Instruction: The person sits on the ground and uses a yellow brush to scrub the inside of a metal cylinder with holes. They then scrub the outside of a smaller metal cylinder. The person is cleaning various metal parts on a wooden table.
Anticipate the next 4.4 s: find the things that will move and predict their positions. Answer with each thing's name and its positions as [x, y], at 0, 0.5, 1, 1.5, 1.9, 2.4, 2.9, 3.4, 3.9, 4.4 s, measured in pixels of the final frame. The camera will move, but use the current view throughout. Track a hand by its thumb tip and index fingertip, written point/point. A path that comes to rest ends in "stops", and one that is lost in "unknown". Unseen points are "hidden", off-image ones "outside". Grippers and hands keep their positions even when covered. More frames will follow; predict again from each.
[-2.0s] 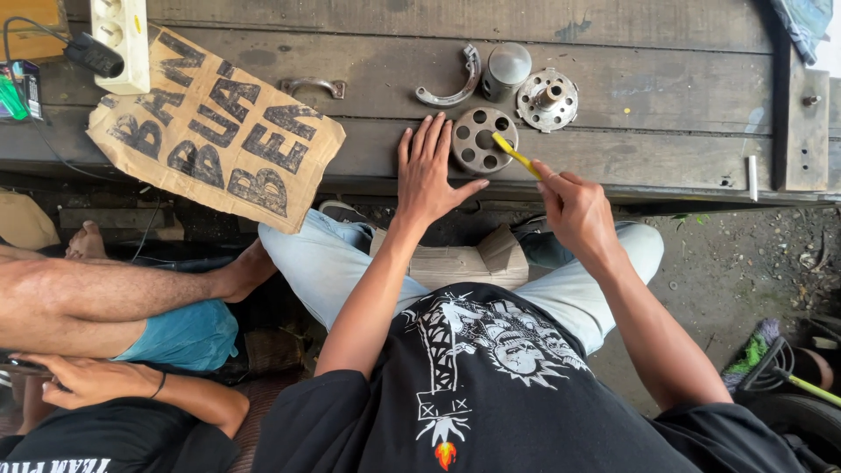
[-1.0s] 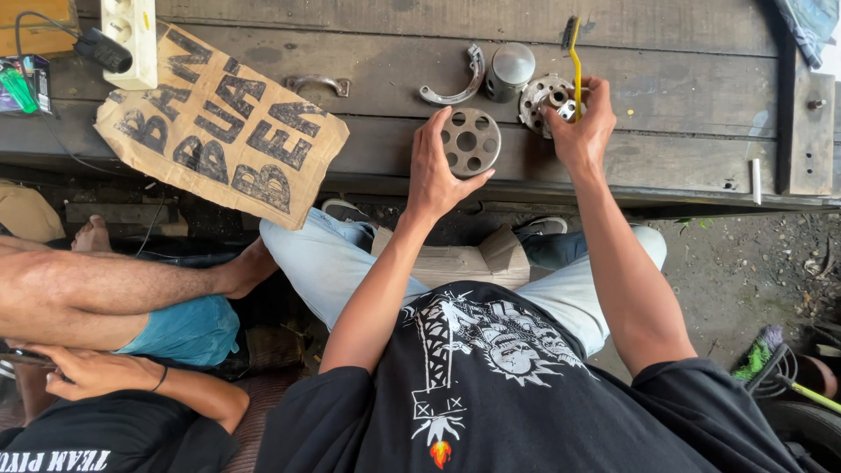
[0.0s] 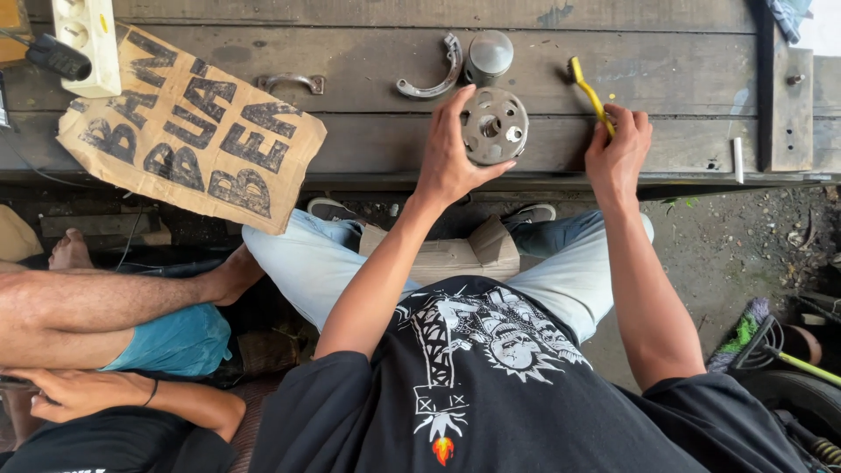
yellow brush: [593, 97] [594, 98] [596, 106] [596, 106] [596, 106] [596, 106] [596, 106] [596, 106] [579, 108] [535, 136]
round metal drum with holes: [491, 126] [504, 125] [501, 126] [486, 134] [434, 129] [428, 118] stops
small metal piston cylinder: [489, 58] [489, 58] [489, 58] [489, 58] [489, 58] [489, 58] [496, 109] [502, 120] [502, 120] [492, 131]
left hand: [514, 166]/[470, 89] [525, 162]/[488, 89] [515, 174]/[476, 84] [479, 179]/[458, 99] [433, 175]/[404, 106] [438, 160]/[397, 100] [439, 162]/[397, 103] [450, 166]/[396, 105] [525, 152]/[495, 83] [508, 153]/[477, 105]
right hand: [606, 127]/[608, 108] [601, 129]/[606, 112] [518, 146]/[548, 107] [501, 175]/[513, 109] [456, 166]/[464, 104] [479, 91]/[523, 46] [476, 132]/[510, 90] [540, 137]/[583, 97] [582, 131]/[585, 121] [547, 158]/[532, 141]

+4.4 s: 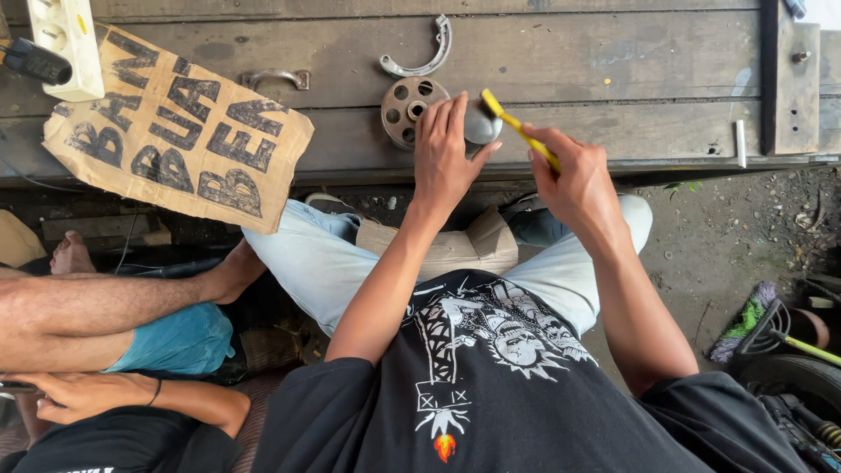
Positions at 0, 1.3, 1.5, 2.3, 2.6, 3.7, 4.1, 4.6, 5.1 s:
yellow brush: [520, 129] [520, 153] [516, 157] [512, 164] [506, 170] [521, 159] [507, 174] [520, 164] [513, 170]
small metal piston cylinder: [481, 124] [471, 134] stops
left hand: [499, 145]/[465, 96] [489, 152]/[457, 112] stops
right hand: [536, 151]/[521, 133] [540, 171]/[527, 155] [534, 174]/[521, 158] [527, 183]/[516, 165] [528, 183]/[516, 168] [539, 180]/[526, 162] [519, 193]/[509, 175] [535, 186]/[524, 166] [521, 194]/[514, 177]

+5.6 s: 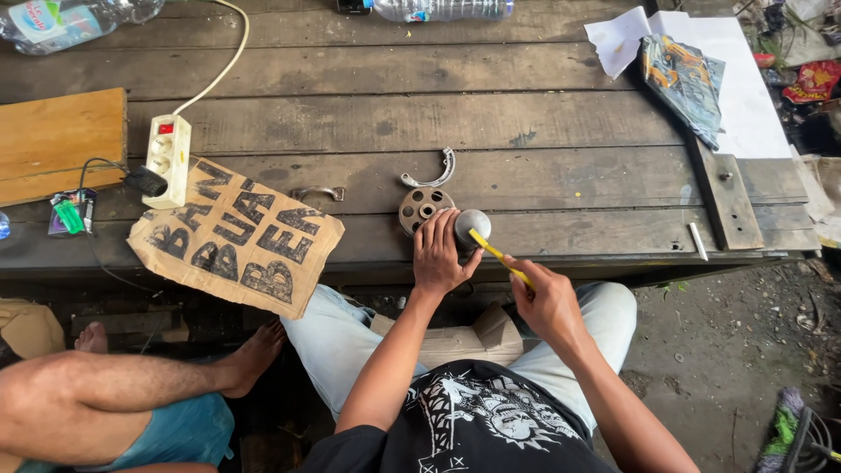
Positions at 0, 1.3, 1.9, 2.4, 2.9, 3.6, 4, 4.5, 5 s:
yellow brush: [502, 258] [498, 261] [509, 250] [505, 253] [499, 261] [504, 250] [501, 239] [490, 237] [485, 236]
right hand: [514, 279]/[505, 267] [510, 280]/[500, 263] [522, 271]/[512, 256] [518, 274]/[507, 257] [512, 281]/[502, 266] [516, 269]/[507, 254] [511, 260]/[502, 248] [508, 250]/[495, 241] [503, 248]/[494, 241]

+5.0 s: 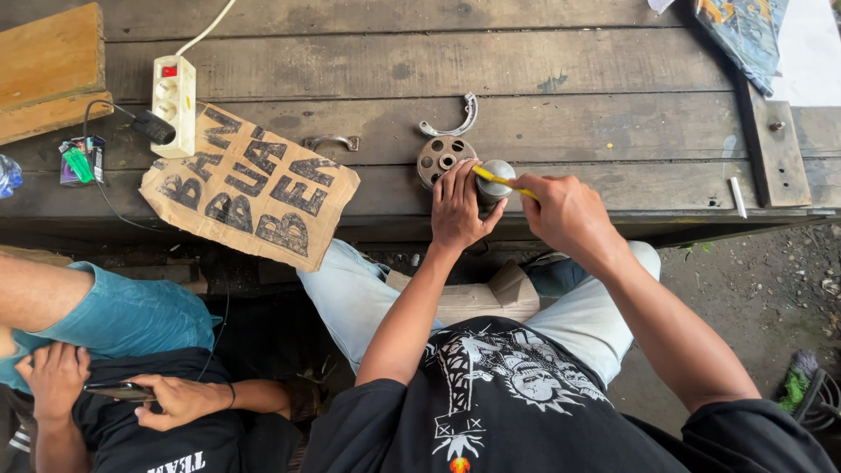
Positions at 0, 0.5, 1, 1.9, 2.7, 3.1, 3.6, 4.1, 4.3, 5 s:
yellow brush: [511, 185] [514, 182] [528, 178] [539, 190] [534, 203] [541, 196] [541, 201] [529, 208] [532, 204] [531, 176]
right hand: [530, 198]/[520, 191] [535, 193]/[526, 189] [545, 200]/[537, 186] [554, 209]/[543, 197] [545, 227]/[534, 212] [555, 221]/[545, 206] [552, 227]/[542, 207] [541, 231]/[532, 217] [542, 227]/[535, 213] [549, 198]/[538, 186]

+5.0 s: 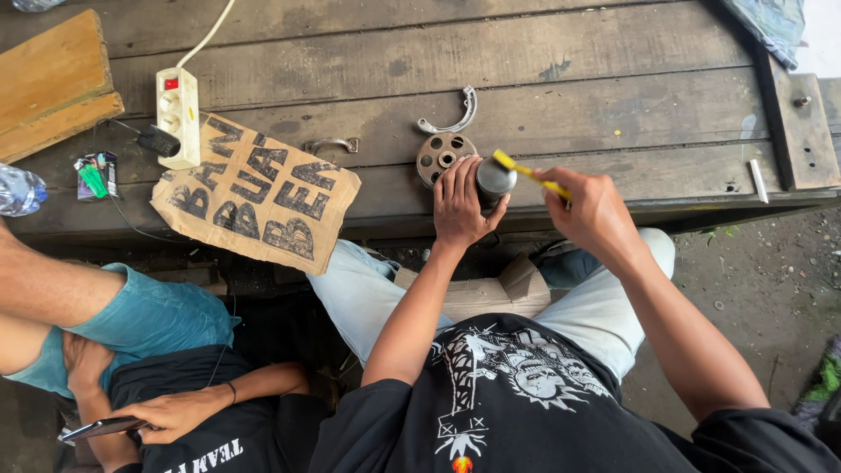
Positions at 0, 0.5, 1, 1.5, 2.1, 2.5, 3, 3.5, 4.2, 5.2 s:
yellow brush: [531, 173] [518, 185] [510, 187] [523, 181] [520, 189] [533, 180] [527, 192] [531, 208] [530, 202] [536, 196]
right hand: [550, 195]/[538, 183] [539, 200]/[528, 189] [535, 199]/[525, 192] [541, 202]/[531, 188] [536, 207]/[524, 195] [549, 203]/[539, 189] [541, 215]/[532, 201] [545, 227]/[536, 213] [542, 227]/[535, 213] [548, 219]/[538, 203]

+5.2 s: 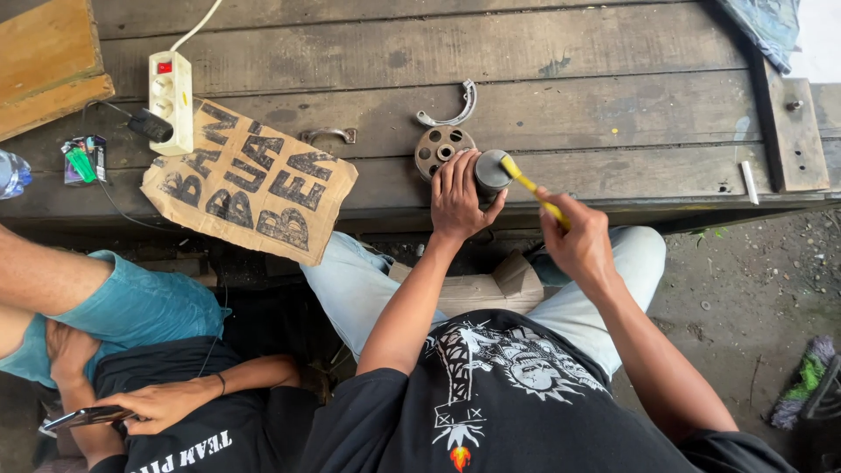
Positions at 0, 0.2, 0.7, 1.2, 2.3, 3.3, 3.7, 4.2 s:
yellow brush: [535, 189] [533, 183] [522, 190] [513, 194] [513, 165] [539, 186] [528, 195] [551, 184]
right hand: [546, 213]/[537, 197] [548, 204]/[538, 189] [532, 213]/[523, 199] [533, 211]/[520, 200] [532, 184]/[526, 176] [557, 193]/[553, 188] [541, 205]/[539, 200] [564, 195]/[559, 189]

